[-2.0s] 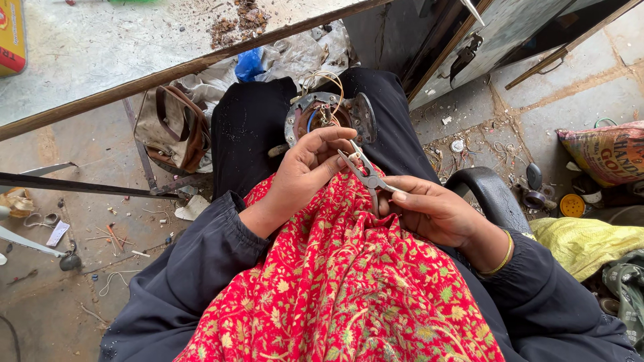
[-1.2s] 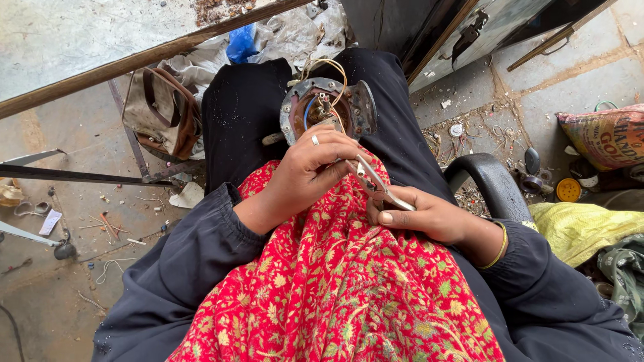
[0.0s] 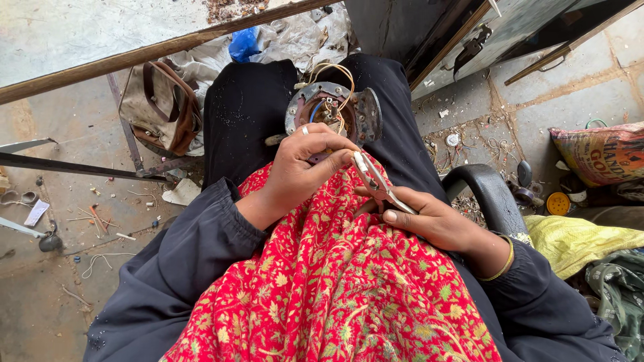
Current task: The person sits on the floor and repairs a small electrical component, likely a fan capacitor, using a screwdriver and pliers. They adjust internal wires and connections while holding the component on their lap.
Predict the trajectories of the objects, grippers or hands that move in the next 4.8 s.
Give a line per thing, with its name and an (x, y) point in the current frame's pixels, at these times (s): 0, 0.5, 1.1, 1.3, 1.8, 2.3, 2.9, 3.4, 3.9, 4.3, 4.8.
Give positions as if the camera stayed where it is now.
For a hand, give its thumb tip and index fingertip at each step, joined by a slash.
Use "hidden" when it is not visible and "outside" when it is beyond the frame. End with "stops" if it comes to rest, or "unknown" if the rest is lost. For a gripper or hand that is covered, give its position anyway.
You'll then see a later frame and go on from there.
round metal motor with wires: (326, 111) (325, 110) (326, 111) (334, 114) (338, 105) (336, 130) stops
metal pliers: (377, 186) (378, 180) (381, 184) (395, 166) (386, 179) (386, 169) (386, 173) (390, 172) (426, 157) (395, 150) outside
left hand: (349, 156)/(352, 151) (339, 147)/(345, 142) (342, 153)/(349, 151) (326, 139)/(334, 136) (348, 157)/(370, 133) (321, 124)/(312, 120) (324, 124)/(318, 121) (327, 131)/(326, 116) (318, 123)/(312, 92) (318, 128)/(312, 98) (317, 121)/(310, 91)
right hand: (384, 215)/(360, 191) (385, 213)/(360, 187) (386, 209)/(364, 186) (395, 193)/(376, 169) (388, 201)/(372, 179) (388, 194)/(369, 172) (386, 198)/(367, 176) (391, 195)/(373, 175) (412, 187)/(401, 159) (405, 178)/(398, 144) outside

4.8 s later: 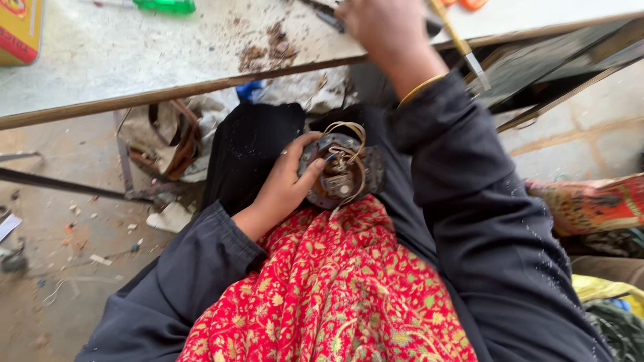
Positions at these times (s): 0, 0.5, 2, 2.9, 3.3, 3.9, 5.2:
round metal motor with wires: (337, 171) (334, 169) (289, 179) stops
long yellow screwdriver with green handle: (447, 26) hidden (492, 112) (504, 159) (486, 141) (481, 127) (449, 146)
left hand: (320, 162)/(315, 134) (321, 161)/(315, 135) (376, 180)/(383, 160) (379, 196)/(387, 179) (382, 193)/(377, 177) (373, 189)/(384, 171) (376, 199)/(374, 184)
right hand: (358, 24)/(371, 15) (492, 45)/(493, 41) (407, 194)/(410, 148) unknown

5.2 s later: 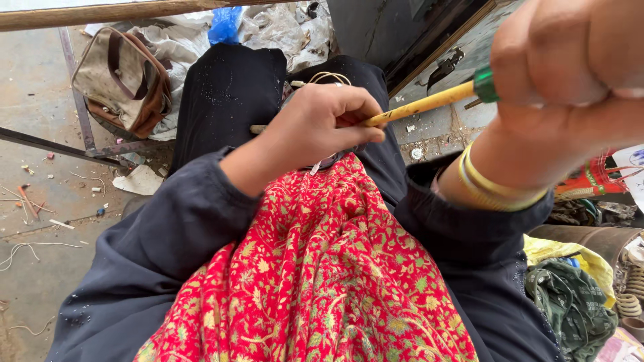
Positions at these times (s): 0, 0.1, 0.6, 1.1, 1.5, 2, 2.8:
long yellow screwdriver with green handle: (448, 97) (453, 81) (460, 85) (454, 86) (458, 73) (465, 75) (468, 88)
right hand: outside/(633, 72) outside/(638, 52) outside/(627, 59) (643, 58)/(604, 66) (639, 62)/(604, 57) (643, 31)/(615, 15) (590, 50)/(600, 10)

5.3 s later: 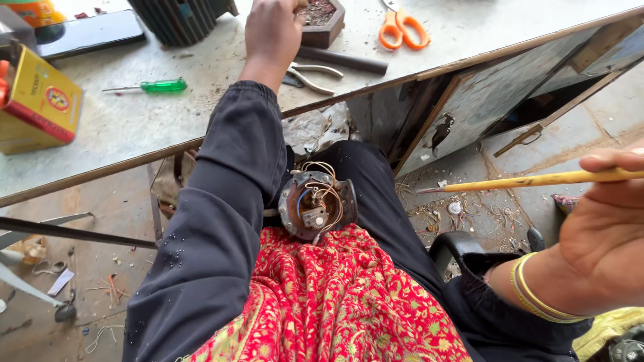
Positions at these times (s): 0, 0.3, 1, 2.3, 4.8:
round metal motor with wires: (314, 205) (314, 205) (307, 191) (306, 192) (294, 190)
long yellow screwdriver with green handle: (543, 180) (490, 178) (378, 203) (343, 228) hidden
left hand: (307, 12)/(299, 1) (321, 80)/(316, 68) (300, 225)/(308, 212) (297, 226)/(299, 216) (302, 218)/(292, 192)
right hand: outside (631, 187)/(597, 178) (515, 182)/(464, 195) (399, 313)/(442, 272) unknown

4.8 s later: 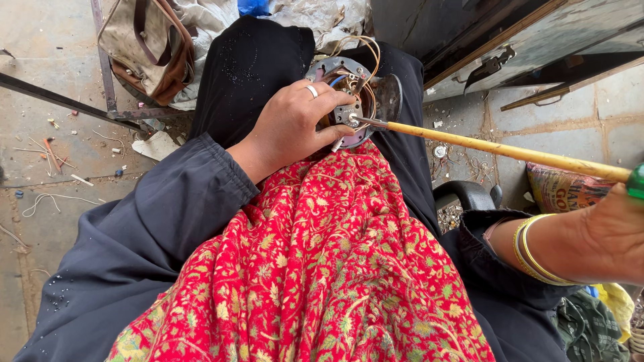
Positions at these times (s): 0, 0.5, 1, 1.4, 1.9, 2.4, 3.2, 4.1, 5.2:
round metal motor with wires: (344, 101) (342, 100) (338, 93) (345, 96) (345, 95) (340, 99) (336, 83) stops
long yellow screwdriver with green handle: hidden hidden hidden (458, 93) (509, 92) (530, 76) (478, 32) (497, 77) (520, 82)
left hand: (352, 135)/(350, 100) (349, 127)/(347, 96) (338, 113)/(340, 83) (342, 118)/(345, 88) (341, 122)/(351, 94) (342, 122)/(348, 97) (389, 104)/(397, 89) (395, 115)/(375, 95) (401, 117)/(404, 96)

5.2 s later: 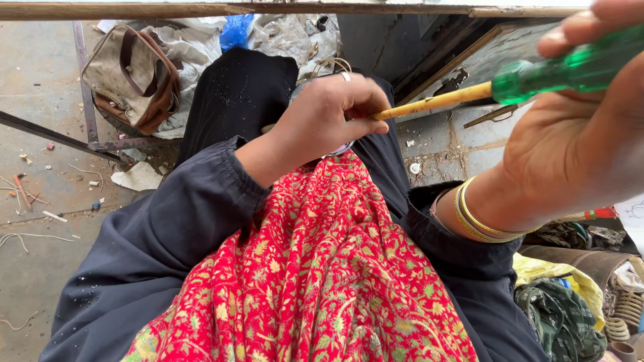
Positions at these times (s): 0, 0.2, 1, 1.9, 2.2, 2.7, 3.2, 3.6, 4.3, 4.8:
long yellow screwdriver with green handle: (473, 94) (477, 89) (492, 128) (491, 137) (483, 134) (482, 134) (496, 132) (485, 87) (463, 61) (460, 60)
left hand: (380, 129)/(382, 111) (384, 128)/(393, 110) (372, 139)/(384, 123) (381, 143)/(392, 131) (377, 134)/(386, 122) (377, 135)/(386, 122) (376, 136)/(385, 124) (369, 127)/(371, 113) (372, 120)/(382, 103) (376, 118)/(361, 102)
right hand: (639, 74)/(608, 37) (635, 82)/(608, 45) (608, 139)/(610, 107) (613, 125)/(577, 125) (608, 125)/(574, 123) (609, 116)/(577, 111) (628, 113)/(599, 102) (621, 51)/(590, 45) outside/(612, 2) (577, 5)/outside

